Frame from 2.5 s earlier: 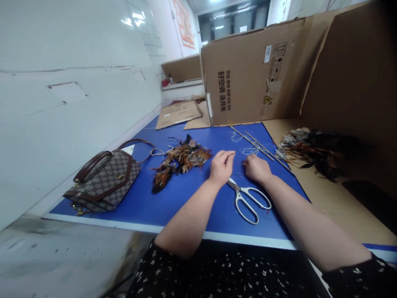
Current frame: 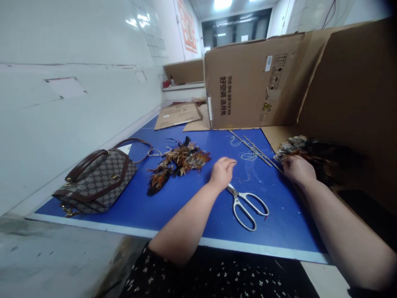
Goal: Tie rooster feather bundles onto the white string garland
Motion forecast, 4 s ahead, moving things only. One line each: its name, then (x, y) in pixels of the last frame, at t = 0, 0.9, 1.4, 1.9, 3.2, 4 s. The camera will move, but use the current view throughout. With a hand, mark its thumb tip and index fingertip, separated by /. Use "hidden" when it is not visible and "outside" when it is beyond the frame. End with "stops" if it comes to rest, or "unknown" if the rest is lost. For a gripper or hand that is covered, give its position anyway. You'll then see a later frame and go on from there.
small rooster feather bundle: hidden (252, 165) (249, 167) (247, 168) (244, 169) (251, 163)
left hand: (234, 163)/(237, 163) (245, 167)/(244, 161) (246, 167)/(244, 167) (247, 169)/(246, 170) (245, 165)/(243, 168) (251, 171)/(249, 167)
right hand: (282, 163)/(283, 165) (255, 167)/(256, 169) (252, 169)/(254, 173) (250, 170)/(251, 174) (249, 172)/(249, 171) (253, 167)/(253, 173)

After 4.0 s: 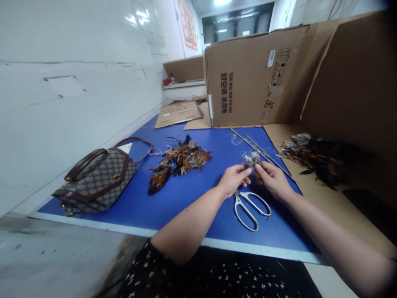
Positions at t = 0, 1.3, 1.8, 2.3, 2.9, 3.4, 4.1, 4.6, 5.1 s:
small rooster feather bundle: (253, 161) (248, 173) (249, 176) (249, 175) (246, 173) (249, 172) (248, 178) (247, 180) (246, 173)
left hand: (253, 170)/(251, 166) (253, 170)/(251, 174) (255, 174)/(253, 180) (252, 177)/(251, 183) (250, 167)/(249, 171) (253, 170)/(251, 175) (256, 176)/(254, 179) (256, 176)/(254, 180) (252, 170)/(251, 174)
right hand: (255, 166)/(255, 172) (253, 172)/(250, 164) (253, 171)/(247, 167) (252, 173)/(249, 169) (255, 169)/(253, 169) (253, 171)/(251, 166) (254, 174)/(250, 172) (254, 175)/(247, 169) (256, 173)/(249, 161)

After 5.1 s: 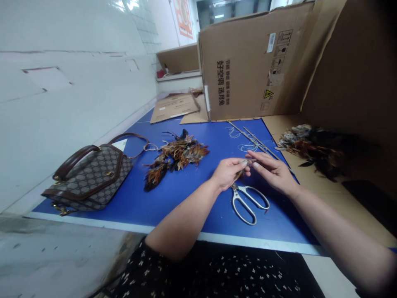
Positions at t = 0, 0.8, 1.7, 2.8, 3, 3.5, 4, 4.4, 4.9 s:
left hand: (250, 164)/(249, 167) (253, 168)/(251, 172) (252, 163)/(251, 165) (255, 170)/(254, 172) (253, 167)/(253, 169) (253, 167)/(250, 171) (256, 175)/(253, 180) (250, 162)/(251, 165) (253, 166)/(250, 171)
right hand: (255, 167)/(247, 154) (253, 166)/(250, 165) (250, 167)/(246, 159) (255, 165)/(251, 158) (256, 165)/(252, 156) (252, 168)/(247, 163) (253, 172)/(250, 171) (255, 164)/(252, 163) (253, 166)/(250, 160)

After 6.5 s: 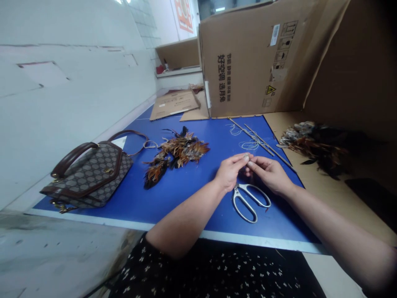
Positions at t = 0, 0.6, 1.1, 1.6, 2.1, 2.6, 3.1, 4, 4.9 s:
small rooster feather bundle: (247, 163) (250, 159) (251, 165) (242, 157) (246, 167) (244, 171) (239, 169) (243, 166) (248, 165)
left hand: (250, 158)/(252, 157) (246, 157)/(246, 157) (253, 162)/(256, 164) (232, 145)/(234, 147) (251, 160)/(251, 165) (251, 164)/(247, 171) (245, 157)/(246, 160) (246, 154)/(247, 158) (249, 157)/(250, 159)
right hand: (249, 164)/(247, 168) (254, 158)/(255, 166) (253, 166)/(255, 176) (253, 165)/(250, 170) (257, 161)/(251, 155) (253, 166)/(244, 161) (285, 147)/(283, 146) (255, 156)/(257, 161) (249, 161)/(251, 166)

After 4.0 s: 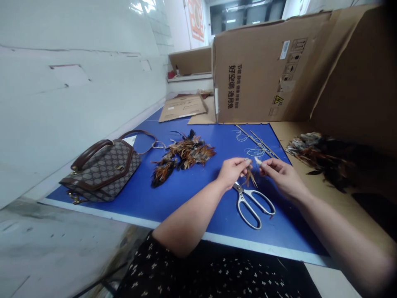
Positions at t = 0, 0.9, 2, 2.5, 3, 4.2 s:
small rooster feather bundle: (249, 172) (254, 171) (244, 163) (245, 164) (245, 165) (250, 167)
left hand: (253, 161)/(253, 164) (256, 164)/(256, 166) (244, 154)/(244, 156) (244, 155)/(244, 156) (245, 156)/(245, 158) (252, 162)/(251, 166)
right hand: (262, 164)/(263, 168) (256, 168)/(257, 173) (282, 150)/(281, 148) (280, 150)/(281, 149) (274, 147)/(271, 147) (256, 166)/(255, 165)

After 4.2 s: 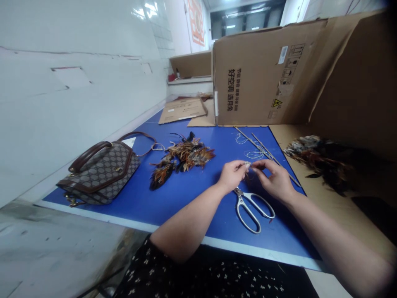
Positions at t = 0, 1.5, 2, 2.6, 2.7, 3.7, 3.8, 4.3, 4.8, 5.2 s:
small rooster feather bundle: (249, 170) (247, 177) (251, 179) (247, 174) (247, 174) (250, 176) (250, 176) (250, 175) (248, 173) (251, 172)
left hand: (251, 164)/(250, 168) (256, 171)/(252, 178) (258, 176)/(253, 182) (252, 166)/(249, 172) (251, 166)/(248, 171) (255, 171)/(252, 177) (254, 170)/(252, 175) (254, 169)/(252, 175) (252, 165)/(251, 164) (255, 167)/(258, 168)
right hand: (255, 169)/(254, 167) (257, 170)/(249, 165) (256, 171)/(256, 176) (255, 172)/(247, 162) (254, 173)/(246, 163) (255, 170)/(252, 164) (256, 170)/(250, 164) (255, 171)/(249, 165) (250, 171)/(244, 169) (252, 169)/(249, 172)

